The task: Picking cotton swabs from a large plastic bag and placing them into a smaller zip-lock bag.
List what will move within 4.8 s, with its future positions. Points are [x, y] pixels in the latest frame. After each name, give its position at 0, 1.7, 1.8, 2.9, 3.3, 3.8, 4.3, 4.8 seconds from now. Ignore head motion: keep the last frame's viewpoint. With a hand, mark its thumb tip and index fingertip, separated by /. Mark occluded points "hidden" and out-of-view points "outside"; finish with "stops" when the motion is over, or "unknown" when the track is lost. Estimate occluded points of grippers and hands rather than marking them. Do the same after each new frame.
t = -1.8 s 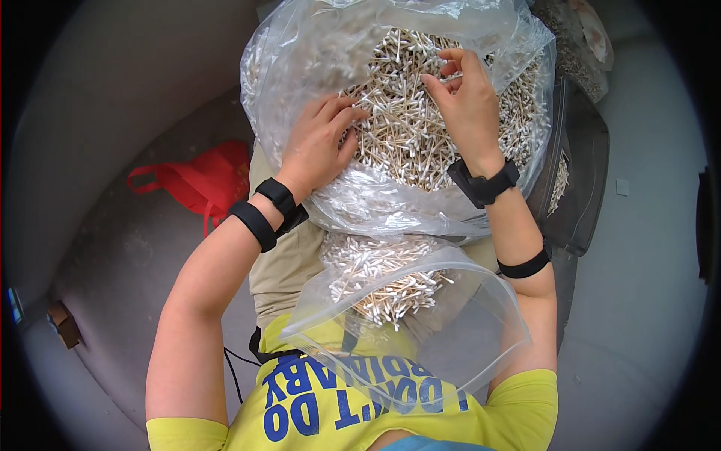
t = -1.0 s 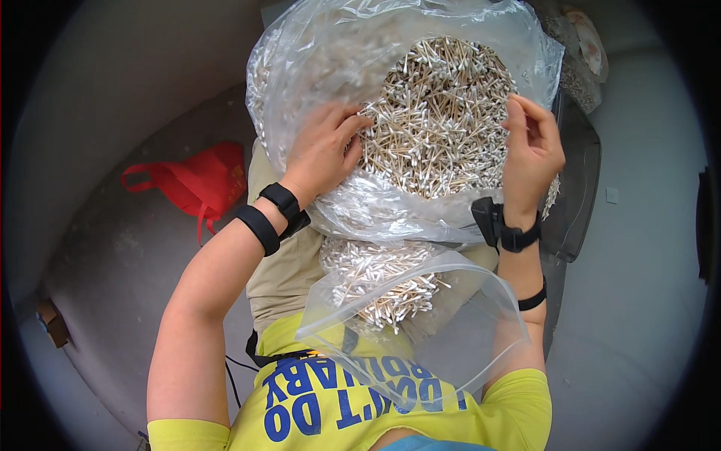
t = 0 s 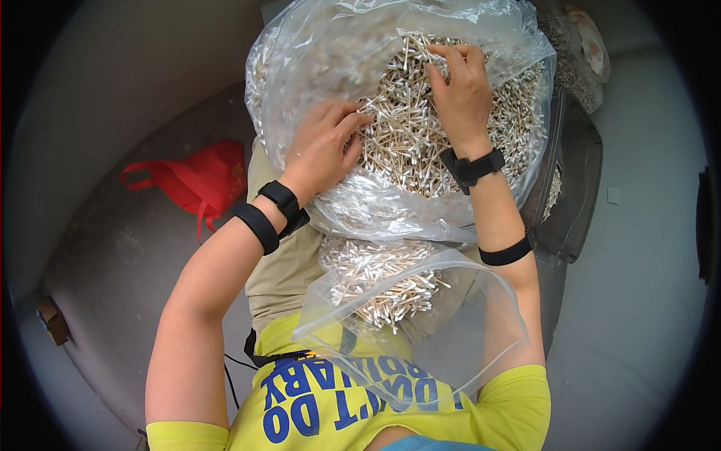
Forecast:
pair of cotton swabs: hidden hidden [466, 87] [570, 179] hidden hidden hidden hidden
small bunch of cotton swabs: hidden hidden hidden hidden hidden [438, 58] [491, 119] [498, 328]
right hand: [430, 69]/[435, 53] [452, 90]/[456, 84] [467, 91]/[470, 86] [582, 159]/[555, 150] [515, 171]/[504, 156] [431, 61]/[443, 53] [514, 119]/[511, 110] [557, 323]/[560, 290]

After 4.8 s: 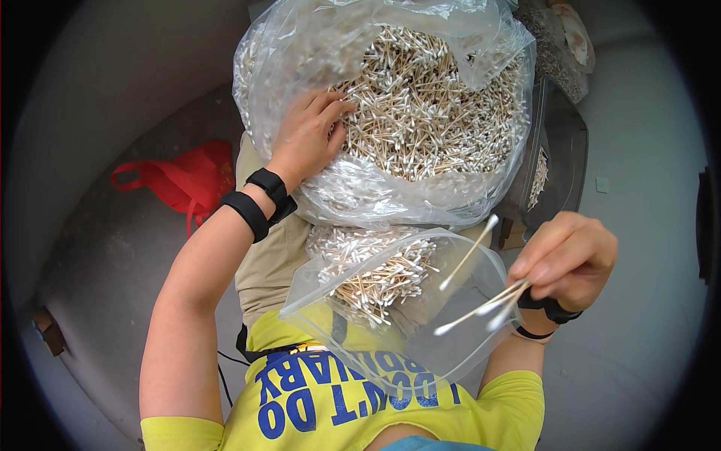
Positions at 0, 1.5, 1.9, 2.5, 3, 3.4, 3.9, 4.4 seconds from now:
bunch of cotton swabs: hidden [473, 109] [481, 117] [481, 286] [459, 313] hidden hidden hidden
right hand: [552, 290]/[552, 255] [474, 104]/[456, 95] [497, 114]/[480, 102] [504, 282]/[485, 275] [478, 304]/[451, 299] [556, 218]/[541, 202] [467, 154]/[457, 144] [462, 132]/[443, 114]

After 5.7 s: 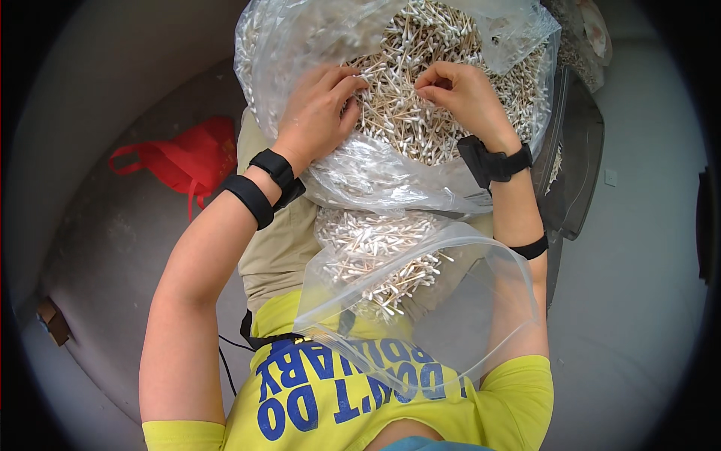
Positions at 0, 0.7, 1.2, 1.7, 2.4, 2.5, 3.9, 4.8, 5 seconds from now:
small bunch of cotton swabs: hidden [491, 101] [489, 323] hidden hidden hidden hidden hidden hidden
single cotton swab: hidden hidden hidden hidden [492, 93] [513, 96] hidden hidden hidden
right hand: [421, 95]/[421, 88] [519, 100]/[515, 92] [551, 326]/[560, 303] [435, 120]/[436, 96] [492, 99]/[490, 90] [515, 102]/[514, 94] [545, 106]/[542, 96] [464, 111]/[470, 96] [440, 106]/[456, 87]

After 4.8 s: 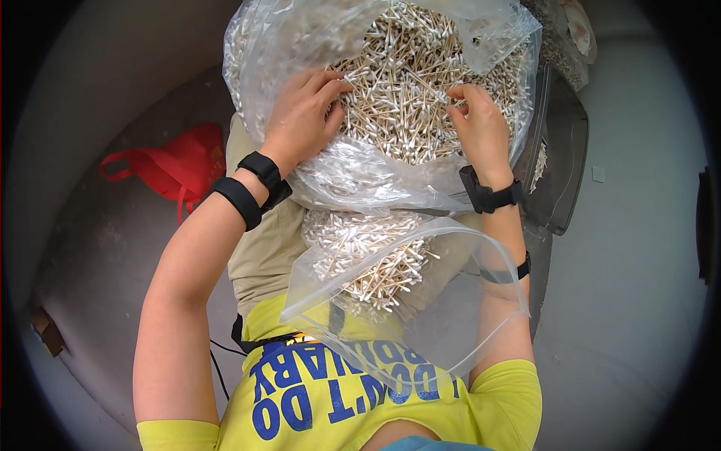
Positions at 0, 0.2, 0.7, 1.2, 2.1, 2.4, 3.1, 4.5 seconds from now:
small bunch of cotton swabs: hidden hidden [455, 97] [478, 100] [463, 307] hidden hidden hidden
left hand: [337, 103]/[346, 89] [336, 103]/[346, 89] [336, 103]/[346, 89] [334, 103]/[346, 89] [334, 103]/[346, 89] [330, 105]/[342, 90] [390, 106]/[400, 106] [466, 100]/[451, 102]
right hand: [447, 111]/[453, 97] [423, 107]/[439, 89] [464, 97]/[464, 93] [503, 104]/[498, 97] [495, 325]/[484, 309] [557, 232]/[538, 217] [438, 109]/[459, 85] [439, 109]/[460, 85]

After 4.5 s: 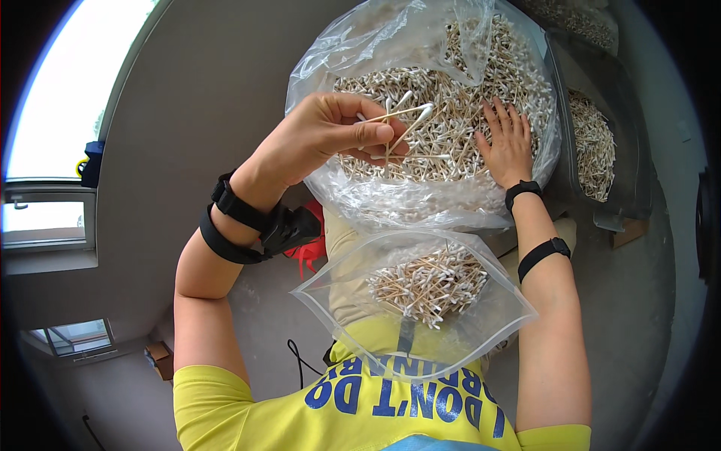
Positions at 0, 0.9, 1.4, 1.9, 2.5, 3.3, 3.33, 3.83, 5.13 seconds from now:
small bunch of cotton swabs: hidden hidden hidden [369, 96] [419, 282] hidden hidden hidden hidden
left hand: [389, 129]/[397, 133] [364, 145]/[370, 138] [367, 110]/[373, 102] [368, 103]/[374, 105] [402, 288]/[416, 270] [370, 280]/[415, 260] [366, 264]/[410, 247] [352, 140]/[363, 131] [349, 87]/[346, 84]

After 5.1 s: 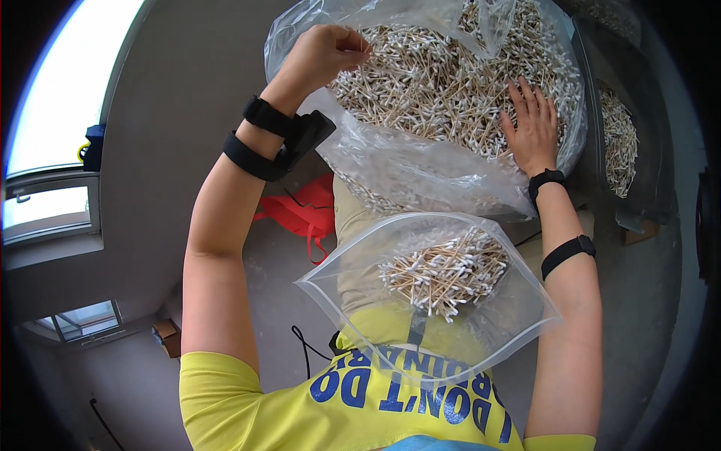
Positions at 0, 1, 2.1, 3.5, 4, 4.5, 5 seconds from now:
small bunch of cotton swabs: [370, 51] [379, 230] [390, 259] hidden hidden hidden hidden
small bunch of cotton swabs: hidden hidden hidden hidden hidden [376, 66] [386, 192]
left hand: [362, 58]/[359, 54] [361, 227]/[370, 208] [376, 253]/[391, 249] [343, 76]/[358, 73] [401, 106]/[397, 84] [366, 76]/[369, 75] [341, 196]/[347, 177]

